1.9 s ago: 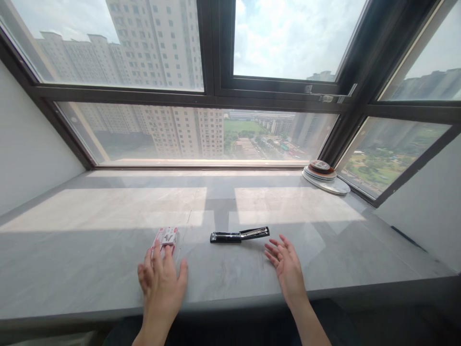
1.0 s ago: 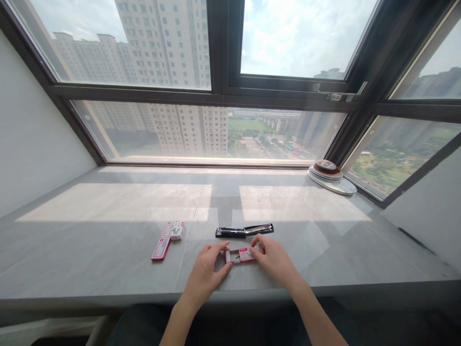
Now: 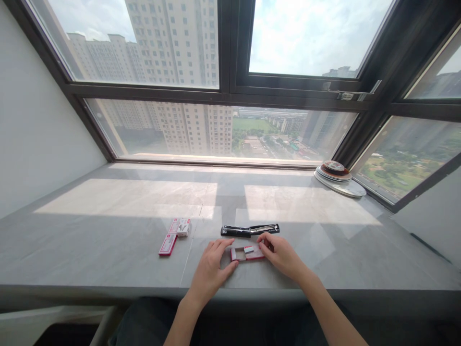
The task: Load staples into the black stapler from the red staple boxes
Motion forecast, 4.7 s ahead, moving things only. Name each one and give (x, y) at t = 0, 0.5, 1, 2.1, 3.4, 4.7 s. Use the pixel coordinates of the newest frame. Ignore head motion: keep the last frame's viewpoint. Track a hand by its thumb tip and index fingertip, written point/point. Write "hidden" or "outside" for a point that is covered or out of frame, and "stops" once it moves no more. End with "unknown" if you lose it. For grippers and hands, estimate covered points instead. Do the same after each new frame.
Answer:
black stapler: (250, 231) (250, 231) (249, 240) (240, 239) (247, 245) (248, 246)
red staple box: (247, 253) (259, 259) (248, 256) stops
red staple box: (168, 245) (168, 245) (168, 245) (168, 245) (169, 245) (239, 262)
left hand: (235, 261)/(235, 241) (229, 239)/(228, 230) (236, 250)/(235, 244) (236, 250)/(233, 244) (177, 244)/(167, 235) (182, 222)/(187, 210)
right hand: (262, 247)/(259, 246) (249, 256)/(247, 246) (239, 243)/(235, 243) (243, 243)/(244, 237) (250, 241)/(249, 234) (250, 244)/(249, 237)

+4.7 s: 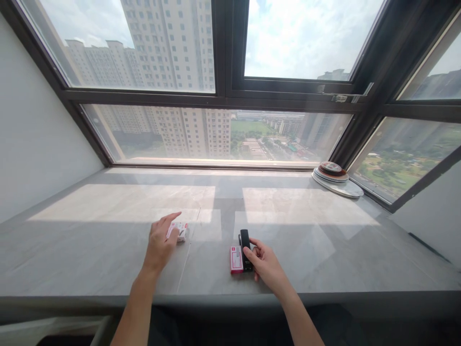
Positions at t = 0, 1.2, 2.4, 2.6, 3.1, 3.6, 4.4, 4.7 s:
black stapler: (246, 250) (246, 250) (307, 236) (328, 235) stops
red staple box: (236, 271) (236, 271) (303, 252) (325, 252) stops
red staple box: (236, 266) (236, 266) (302, 247) (323, 246) stops
red staple box: (236, 257) (236, 257) (302, 240) (324, 239) stops
small white patterned box: (180, 232) (180, 232) (293, 224) (312, 224) stops
left hand: (179, 226)/(184, 214) (221, 244)/(218, 229) (294, 224)/(285, 224) (314, 222)/(304, 222) (281, 238)/(272, 225) (230, 251)/(228, 233) (228, 251)/(228, 235) (231, 254)/(228, 235)
right hand: (247, 248)/(247, 240) (252, 248)/(250, 240) (306, 256)/(301, 246) (326, 253)/(319, 244) (319, 250)/(311, 236) (248, 253)/(249, 234) unknown

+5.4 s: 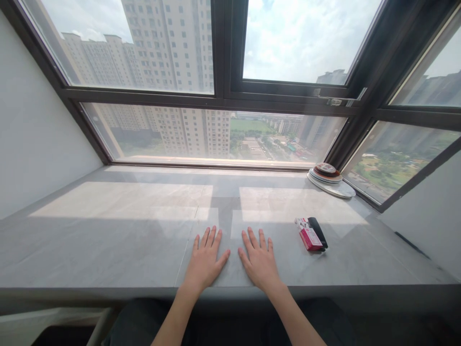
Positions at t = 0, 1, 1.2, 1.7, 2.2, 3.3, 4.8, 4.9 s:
black stapler: (318, 233) (318, 233) (318, 233) (262, 237) (255, 246) (257, 254) (249, 239) (249, 239)
red staple box: (313, 248) (313, 248) (313, 248) (253, 252) hidden (223, 244) (233, 259) (234, 258)
red staple box: (312, 243) (312, 243) (312, 243) (254, 248) hidden (178, 253) stops
red staple box: (313, 237) (313, 237) (313, 237) (253, 241) (218, 241) (193, 231) stops
small white patterned box: (303, 224) (303, 224) (303, 224) (252, 226) (230, 221) stops
left hand: (227, 252)/(224, 232) (226, 251)/(223, 233) (225, 251)/(223, 233) (228, 251)/(226, 235) (221, 242)/(217, 231) (226, 243)/(222, 230) (229, 266)/(230, 255) (227, 267)/(228, 255)
right hand: (241, 250)/(244, 232) (280, 230)/(277, 223) (320, 221)/(321, 223) (263, 232)/(260, 239) (257, 240)/(256, 240) (257, 253)/(261, 244) (243, 255)/(246, 265) (243, 255)/(247, 266)

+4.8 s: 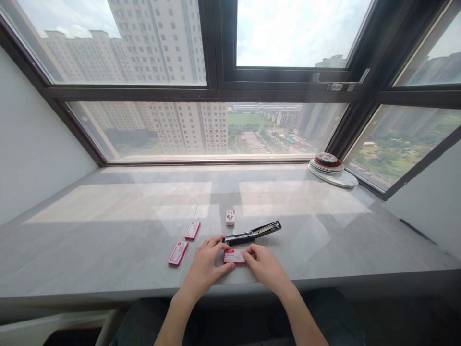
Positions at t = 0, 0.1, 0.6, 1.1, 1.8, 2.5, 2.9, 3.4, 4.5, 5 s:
black stapler: (252, 235) (252, 235) (252, 235) (252, 235) (252, 235) (252, 235) (249, 240) (230, 239) (247, 244) (243, 238)
red staple box: (235, 256) (236, 255) (241, 253) (233, 256) (229, 258) (239, 255) (241, 256) (241, 256) (208, 242) hidden
red staple box: (192, 230) (192, 230) (192, 230) (192, 230) (192, 230) (192, 230) (192, 230) (192, 230) (204, 225) (222, 221)
left hand: (232, 263)/(232, 252) (229, 264)/(230, 252) (227, 264)/(228, 252) (225, 263)/(227, 252) (226, 263)/(228, 251) (234, 255)/(231, 262) (238, 254)/(233, 249) (242, 260)/(236, 255) (214, 241)/(208, 220) (232, 236)/(232, 222)
right hand: (245, 251)/(249, 261) (246, 251)/(249, 262) (257, 245)/(261, 254) (237, 237)/(236, 240) (226, 239)/(225, 241) (252, 253)/(256, 264) (264, 235)/(263, 229) (231, 242)/(235, 237) (241, 237)/(247, 243) (243, 232)/(240, 232)

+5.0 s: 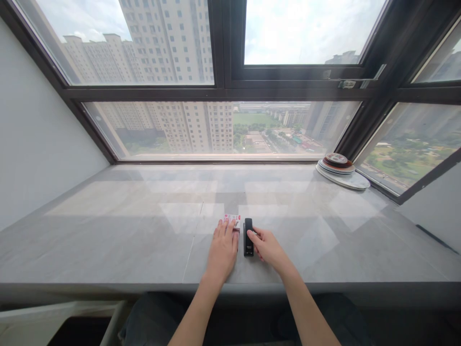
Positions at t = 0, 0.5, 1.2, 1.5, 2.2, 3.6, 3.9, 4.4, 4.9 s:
black stapler: (249, 237) (189, 239) (183, 235) stops
red staple box: (227, 220) (173, 227) hidden hidden (171, 225) stops
small white patterned box: (236, 222) (180, 229) (177, 226) stops
left hand: (237, 235)/(237, 221) (182, 240)/(185, 227) (175, 236)/(178, 224) (180, 238)/(185, 223) (245, 252)/(244, 232) stops
right hand: (248, 232)/(245, 231) (188, 235)/(187, 234) (195, 232)/(196, 223) (244, 243)/(243, 227) (251, 248)/(254, 230) unknown

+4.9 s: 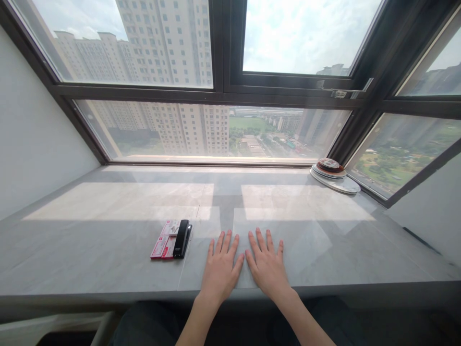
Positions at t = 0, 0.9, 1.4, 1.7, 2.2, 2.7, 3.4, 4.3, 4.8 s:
black stapler: (182, 238) (182, 238) (182, 238) (182, 238) (185, 238) (235, 234) (247, 229) stops
red staple box: (169, 249) (169, 249) (169, 249) (169, 249) (169, 249) (169, 249) (171, 248) (250, 252) (238, 253)

